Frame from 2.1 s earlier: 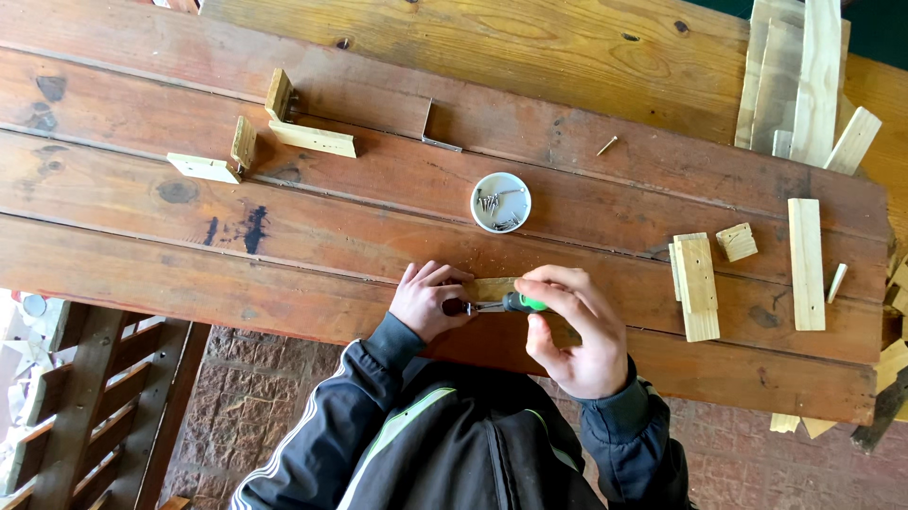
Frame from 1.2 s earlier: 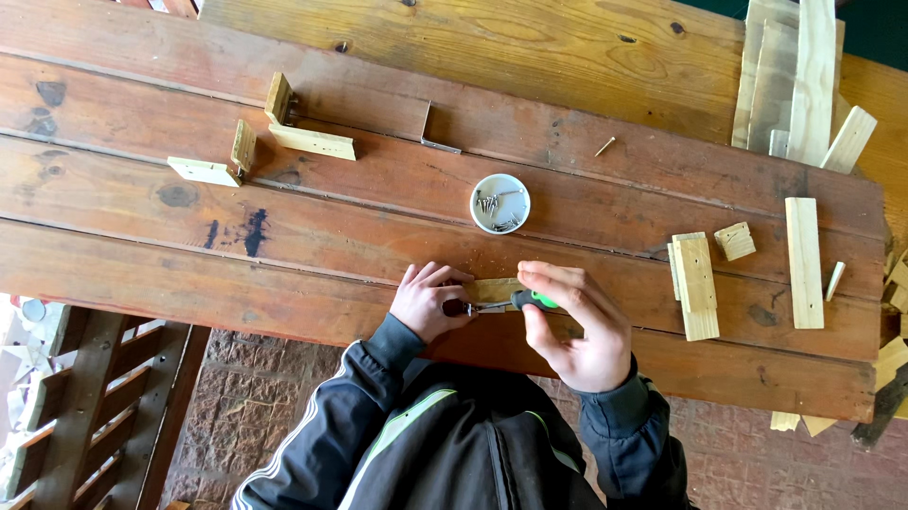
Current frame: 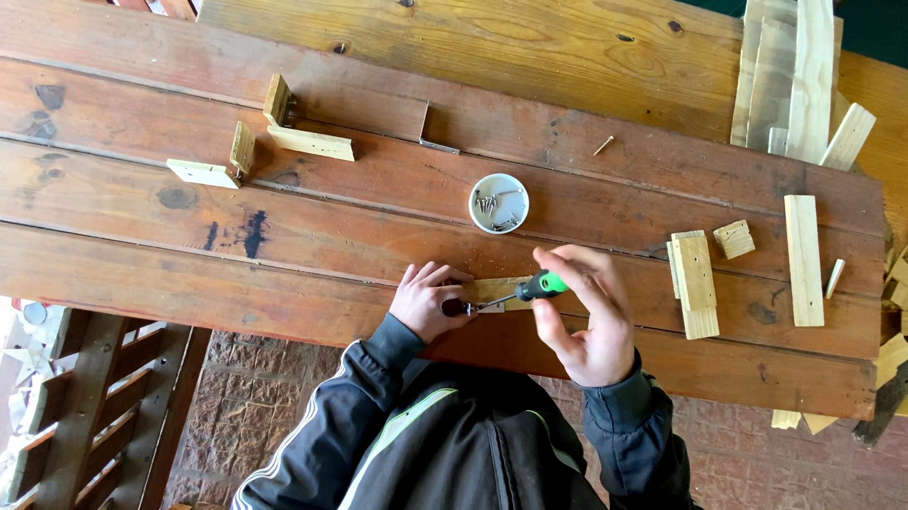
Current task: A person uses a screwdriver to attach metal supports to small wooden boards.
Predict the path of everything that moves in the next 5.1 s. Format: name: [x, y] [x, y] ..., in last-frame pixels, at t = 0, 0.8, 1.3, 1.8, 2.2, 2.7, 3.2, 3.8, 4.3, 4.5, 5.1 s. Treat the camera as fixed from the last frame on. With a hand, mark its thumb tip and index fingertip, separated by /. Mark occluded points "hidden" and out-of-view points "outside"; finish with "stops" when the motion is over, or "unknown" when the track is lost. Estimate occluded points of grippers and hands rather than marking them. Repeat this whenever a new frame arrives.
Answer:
screwdriver with black and green handle: [522, 292] [521, 289] [521, 290] [523, 292] [524, 292] [531, 294] [532, 299] [643, 278] [601, 300] stops
small metal screw: [470, 309] [470, 309] [470, 309] [470, 308] [470, 308] [470, 308] [471, 307] [469, 310] [469, 310] [469, 310] [491, 264]
left hand: [474, 315]/[465, 304] [473, 315]/[464, 303] [473, 315]/[465, 303] [474, 316]/[465, 303] [474, 315]/[465, 304] [474, 315]/[465, 303] [474, 315]/[469, 301] [480, 312]/[475, 307] [475, 318]/[472, 309] [474, 318]/[472, 307] [481, 324]/[479, 281]
right hand: [543, 299]/[543, 251] [554, 292]/[534, 250] [542, 292]/[528, 259] [535, 294]/[522, 261] [538, 285]/[533, 258] [529, 293]/[538, 261] [548, 304]/[538, 280] [675, 298]/[695, 292] [599, 317]/[615, 303] [534, 306]/[544, 293] [497, 265]/[497, 262]

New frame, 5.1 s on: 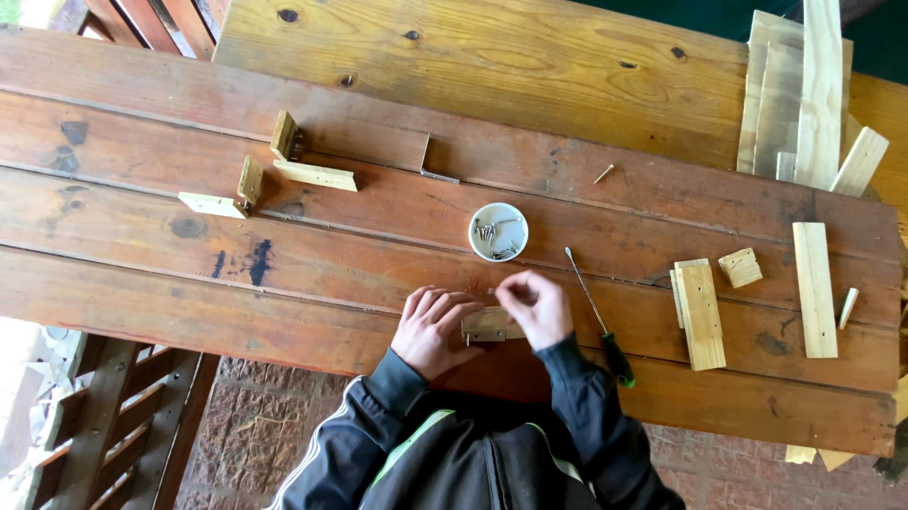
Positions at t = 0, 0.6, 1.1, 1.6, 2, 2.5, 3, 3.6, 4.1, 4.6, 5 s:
small flat wooden board: [494, 323] [501, 322] [487, 327] [487, 327] [487, 327] [487, 327] [510, 332] [708, 303] stops
metal L-shaped bracket: [481, 337] [481, 338] [458, 300] [422, 183] [425, 178] stops
L-shaped pair of wooden boards joined by a bracket: [230, 198] [230, 198] [230, 198] [230, 198] [230, 198] [230, 198] [230, 198] [230, 198] [230, 198] [230, 198] [251, 189]
left hand: [481, 351]/[479, 308] [468, 343]/[465, 331] [457, 298]/[456, 297] [422, 194]/[417, 172] [419, 191]/[414, 160] [462, 311]/[466, 247] [478, 344]/[495, 289] [474, 338]/[474, 302] [439, 318]/[445, 287] [239, 207]/[188, 167] [253, 199]/[252, 201]
right hand: [498, 291]/[499, 288] [506, 339]/[506, 304] [483, 312]/[475, 302] [438, 192]/[436, 187] [442, 190]/[441, 185] [492, 255]/[488, 249] [518, 352]/[526, 317] [694, 323]/[730, 315] [695, 323]/[730, 311] [612, 342]/[618, 332] [610, 348]/[610, 340]

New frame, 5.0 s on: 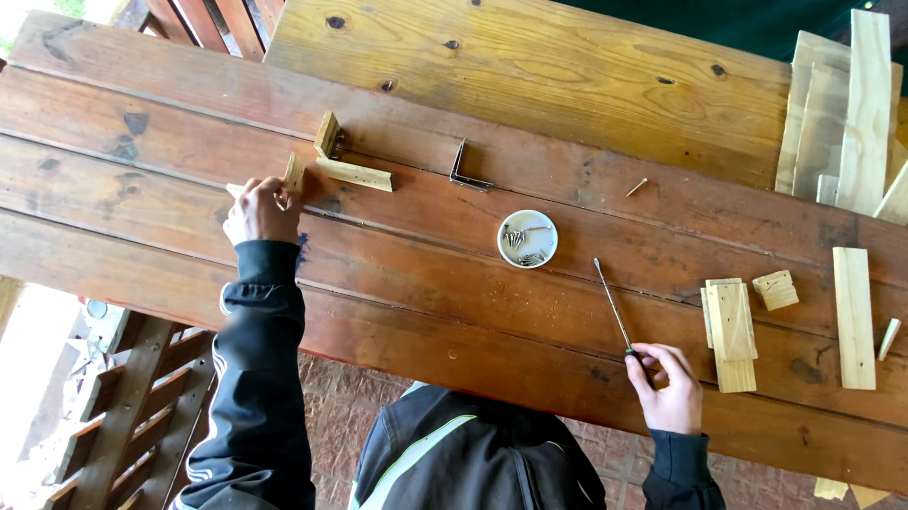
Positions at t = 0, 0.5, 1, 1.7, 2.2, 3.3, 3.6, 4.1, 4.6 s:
L-shaped pair of wooden boards joined by a bracket: [288, 181] [281, 197] [431, 283] [526, 335] [534, 330] [519, 331] stops
left hand: [289, 191]/[289, 194] [288, 209]/[291, 209] [427, 306]/[430, 291] [507, 343]/[509, 333] [515, 365]/[522, 272] [520, 357]/[535, 285] [511, 353]/[529, 288] [505, 349]/[529, 274] [511, 348]/[509, 301]
right hand: [632, 359]/[632, 351] [638, 357]/[638, 347] [645, 349]/[652, 334] [547, 337]/[542, 320] [547, 330]/[547, 313] [532, 331]/[534, 316] [538, 334]/[537, 315] [533, 342]/[535, 324] [532, 343]/[535, 333]

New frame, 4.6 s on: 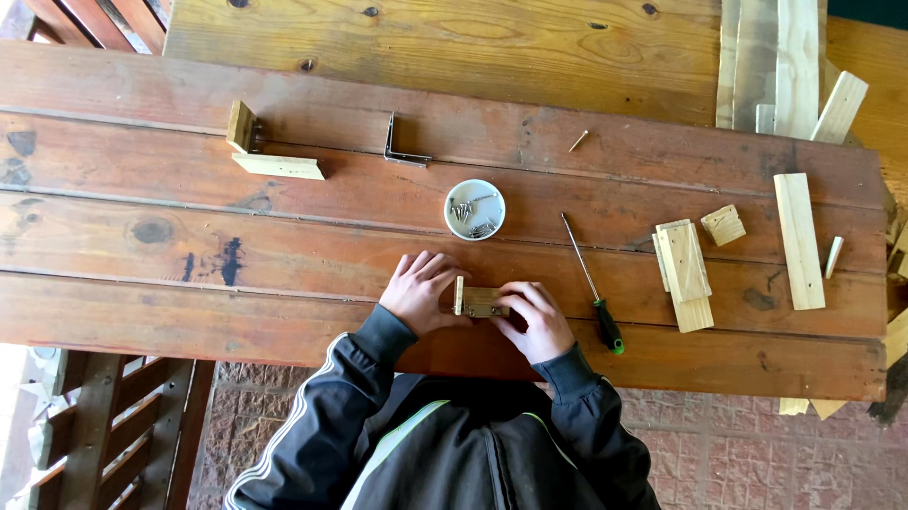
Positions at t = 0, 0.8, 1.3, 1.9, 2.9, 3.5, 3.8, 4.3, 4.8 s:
screwdriver with black and green handle: [594, 293] [594, 293] [604, 293] [581, 332] [562, 340] [553, 343] [549, 334] [544, 338] [550, 327]
left hand: [472, 325]/[464, 278] [467, 327]/[479, 257] [461, 322]/[462, 273] stops
right hand: [493, 316]/[495, 306] [526, 307]/[535, 283] [612, 321]/[633, 304] [603, 341]/[618, 323] [579, 361]/[588, 337] [567, 364]/[567, 344] [549, 348]/[555, 334] [549, 360]/[566, 334] [555, 345]/[570, 313]

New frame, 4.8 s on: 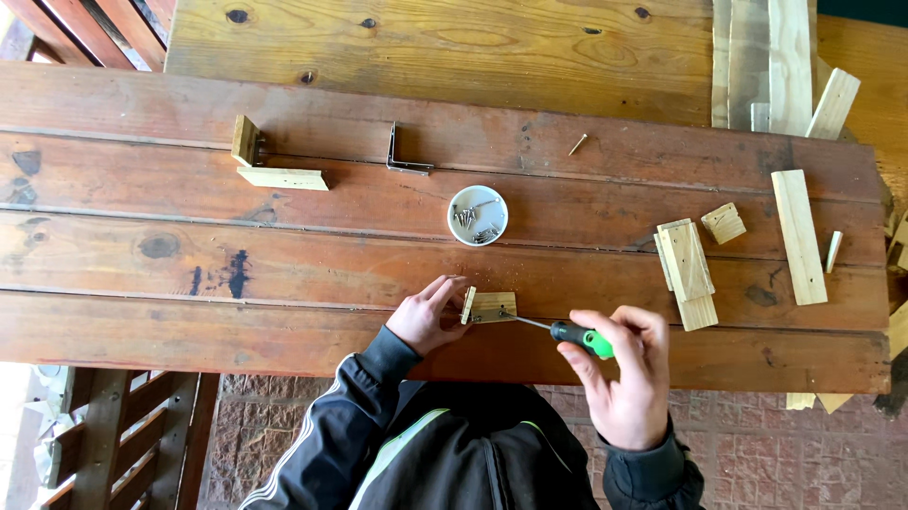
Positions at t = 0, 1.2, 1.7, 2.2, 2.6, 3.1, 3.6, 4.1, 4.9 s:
right hand: [567, 348]/[580, 316] [587, 369]/[577, 344] [587, 369]/[592, 352] [569, 362]/[599, 335] [557, 371]/[586, 346] [583, 371]/[624, 345] [564, 358]/[601, 353] [582, 356]/[586, 347] [585, 342]/[614, 320]

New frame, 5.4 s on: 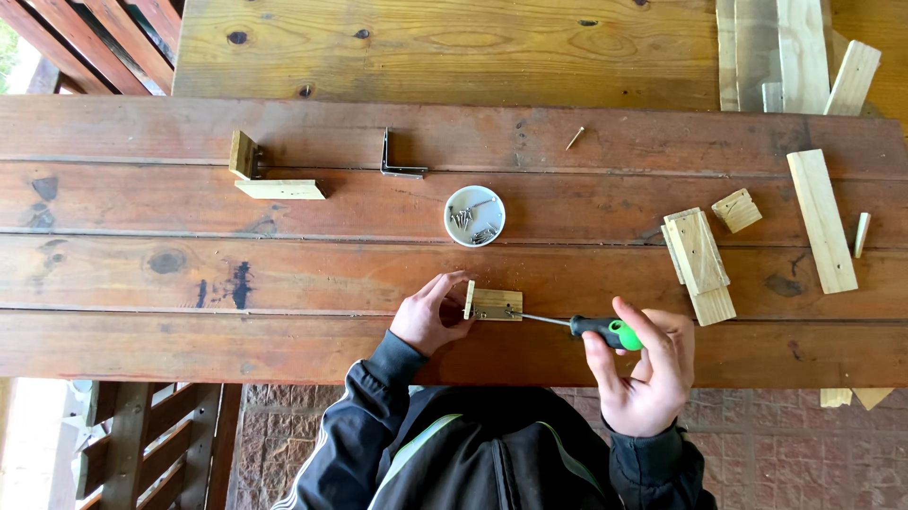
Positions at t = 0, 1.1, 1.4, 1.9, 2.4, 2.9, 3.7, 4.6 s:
screwdriver with black and green handle: [577, 326] [629, 318] [605, 297] [575, 299] [575, 299] [577, 301] [580, 304] [555, 354]
small metal screw: [515, 315] [510, 314] [510, 314] [514, 312] [510, 308] [484, 231] hidden hidden
right hand: [591, 335]/[620, 307] [660, 321]/[689, 307] [623, 319]/[641, 320] [510, 321]/[515, 304] [508, 311]/[505, 308] [483, 232]/[487, 215] [593, 335]/[603, 314] [575, 374]/[594, 353]

